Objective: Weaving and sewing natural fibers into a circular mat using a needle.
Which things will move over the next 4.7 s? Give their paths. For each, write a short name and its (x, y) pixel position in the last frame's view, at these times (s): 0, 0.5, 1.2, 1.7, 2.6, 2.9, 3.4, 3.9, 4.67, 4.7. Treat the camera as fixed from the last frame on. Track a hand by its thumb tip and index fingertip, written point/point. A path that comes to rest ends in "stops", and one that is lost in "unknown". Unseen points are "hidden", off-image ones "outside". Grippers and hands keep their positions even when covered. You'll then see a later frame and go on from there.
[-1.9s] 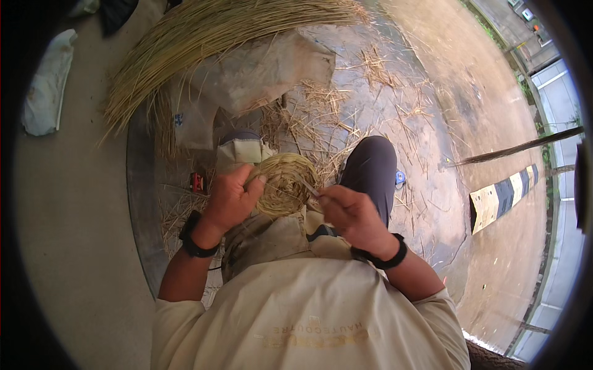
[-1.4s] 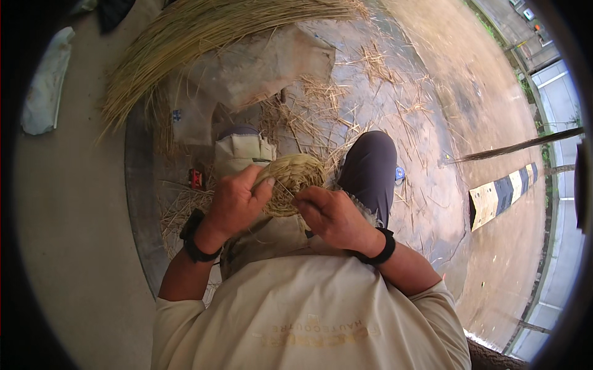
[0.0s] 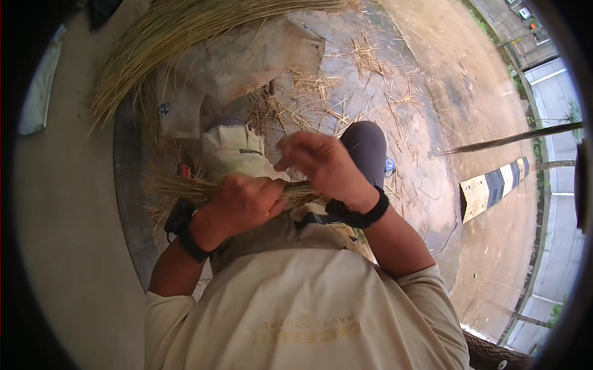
coiled straw mat: (295, 192) (245, 187) (284, 198) (283, 201) (298, 186) (292, 186) (273, 169) (282, 170) (286, 173) (282, 183)
long metal needle: hidden hidden hidden (281, 155) (236, 268) (265, 254) (341, 151) (280, 184) hidden hidden
left hand: (281, 198)/(273, 190) (221, 184)/(215, 177) (269, 181)/(284, 160) (265, 180)/(269, 164) (271, 189)/(275, 180) (267, 187)/(264, 182) (247, 162)/(246, 163) (257, 167)/(253, 166) (273, 185)/(264, 178) (273, 186)/(265, 179)
right hand: (292, 146)/(286, 150) (424, 111)/(412, 104) (339, 148)/(326, 162) (293, 179)/(300, 178) (255, 239)/(235, 230) (274, 242)/(259, 231) (351, 170)/(338, 166) (293, 199)/(290, 194) (291, 181)/(294, 180) (293, 176)/(298, 175)

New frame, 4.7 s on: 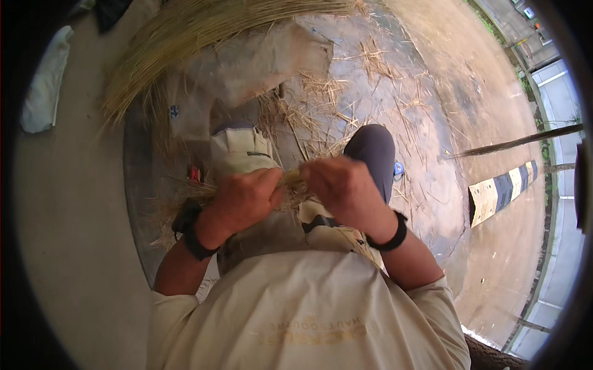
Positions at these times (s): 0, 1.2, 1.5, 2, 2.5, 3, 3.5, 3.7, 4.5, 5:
coiled straw mat: (291, 185) (285, 203) (282, 200) (284, 202) (291, 203) (299, 185) (274, 183) (271, 170) (283, 165) (277, 159)
long metal needle: hidden hidden (322, 177) (309, 131) hidden hidden hidden hidden (273, 177) (268, 173)
left hand: (282, 188)/(274, 181) (265, 191)/(282, 167) (264, 185)/(281, 161) (271, 188)/(283, 168) (266, 186)/(267, 180) (273, 188)/(277, 172) (251, 167)/(246, 173) (243, 162)/(240, 164) (260, 168)/(254, 167) (255, 163)/(250, 157)
right hand: (302, 178)/(306, 177) (306, 155)/(288, 148) (331, 195)/(322, 194) (312, 131)/(302, 145) (304, 187)/(306, 185) (250, 233)/(233, 226) (310, 169)/(306, 154) (338, 147)/(325, 139) (282, 191)/(275, 188) (284, 194)/(285, 200)

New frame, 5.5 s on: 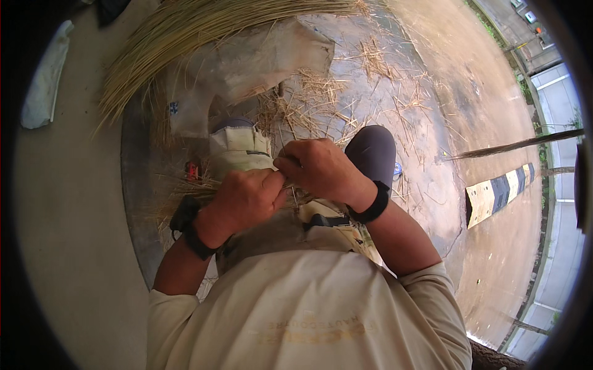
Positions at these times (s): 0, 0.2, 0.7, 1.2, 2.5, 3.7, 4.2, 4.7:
coiled straw mat: (295, 192) (304, 188) (272, 201) (283, 207) (285, 189) (295, 173) (290, 178) (308, 196)
long metal needle: (294, 192) (312, 173) (387, 94) (355, 161) hidden hidden hidden hidden
left hand: (283, 191)/(277, 183) (287, 195)/(283, 185) (246, 186)/(251, 176) (264, 186)/(279, 167) (266, 185)/(250, 184) (272, 185)/(268, 176) (274, 183)/(270, 169) (288, 198)/(285, 188)
right hand: (286, 159)/(295, 165) (296, 133)/(294, 137) (383, 136)/(360, 130) (360, 172)/(356, 162) (289, 233)/(276, 213) (286, 192)/(283, 197) (304, 185)/(302, 184) (297, 130)/(294, 133)

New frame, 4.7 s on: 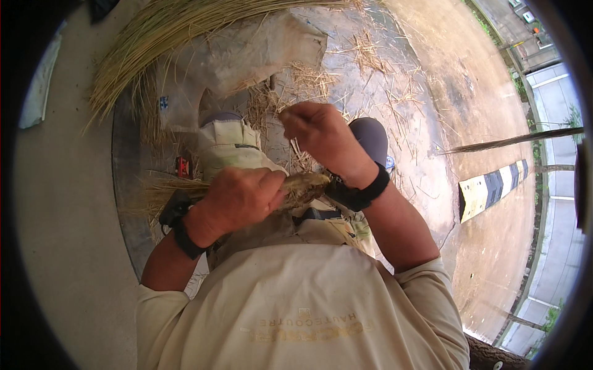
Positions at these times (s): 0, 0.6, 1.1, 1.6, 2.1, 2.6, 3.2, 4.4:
coiled straw mat: (298, 190) (270, 199) (269, 201) (284, 199) (279, 181) (263, 173) (271, 172) (285, 193)
long metal needle: hidden hidden (321, 164) (355, 127) (243, 224) (256, 208) (272, 188) hidden
left hand: (277, 192)/(275, 182) (251, 185)/(269, 162) (247, 184)/(258, 164) (261, 179)/(264, 171) (260, 179)/(260, 172) (237, 159)/(231, 164) (245, 169)/(242, 164) (274, 190)/(266, 183)
right hand: (286, 122)/(283, 126) (332, 160)/(321, 152) (329, 177)/(329, 170) (338, 157)/(336, 151) (270, 225)/(257, 212) (312, 179)/(304, 170) (283, 206)/(281, 206) (280, 161)/(279, 161)

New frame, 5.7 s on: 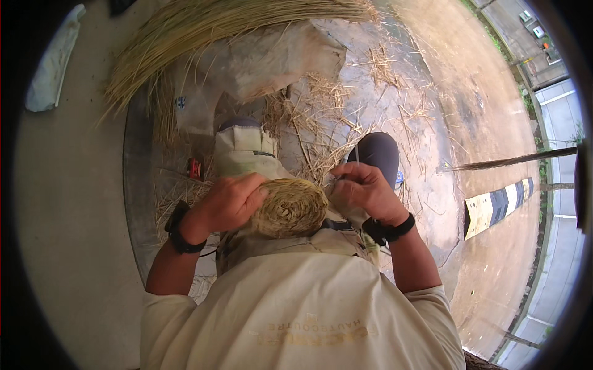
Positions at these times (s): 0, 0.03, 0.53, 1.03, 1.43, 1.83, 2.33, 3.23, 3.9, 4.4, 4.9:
coiled straw mat: (289, 207) (291, 207) (299, 183) (281, 188) (285, 183) (290, 179) (290, 177) (305, 199) (287, 205) (293, 207) (293, 201)
long metal needle: (357, 154) (362, 151) (244, 227) (269, 207) (287, 193) (293, 195) (293, 190) (307, 151) (337, 143) (290, 165) (368, 132)
left hand: (264, 193)/(264, 186) (265, 192)/(265, 185) (275, 184)/(275, 177) (263, 174)/(257, 175) (264, 176)/(254, 178) (266, 180)/(261, 171) (272, 181)/(265, 172) (288, 201)/(278, 194) (272, 190)/(266, 182) (277, 204)/(270, 195) (277, 194)/(275, 182)
right hand: (341, 180)/(335, 175) (343, 174)/(338, 170) (271, 230)/(263, 216) (332, 187)/(327, 173) (302, 213)/(299, 207) (300, 211)/(294, 211) (301, 204)/(300, 213) (310, 136)/(296, 143) (337, 158)/(325, 156) (302, 187)/(306, 192) (360, 140)/(369, 154)

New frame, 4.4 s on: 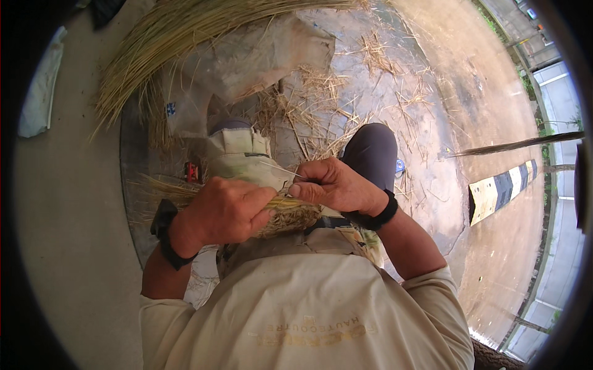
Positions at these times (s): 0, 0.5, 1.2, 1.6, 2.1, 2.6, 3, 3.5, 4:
coiled straw mat: (285, 214) (287, 206) (287, 191) (301, 184) (338, 173) (350, 166) (360, 169) (343, 176) (343, 176)
long metal needle: (281, 169) (362, 129) (466, 165) (507, 180) (521, 160) (520, 153) (515, 180) (482, 202) (496, 192)
bundle of thin brown fibers: (521, 143) (521, 143) (521, 143) (521, 143) (521, 143) (550, 137) (559, 146) (572, 164) (548, 153)
left hand: (269, 211)/(262, 202) (269, 200)/(267, 187) (262, 179)/(265, 165) (269, 171)/(279, 144) (307, 180)/(314, 162) (320, 185)/(322, 168) (324, 196)/(335, 174) (404, 201)/(413, 176) (370, 231)/(372, 228)
right hand: (294, 192)/(299, 196) (354, 139)/(364, 152) (457, 176)/(452, 173) (499, 178)/(494, 179) (511, 155)/(511, 155) (513, 149)/(511, 151) (506, 170)/(502, 171) (464, 177)/(456, 176) (479, 174)/(478, 166)

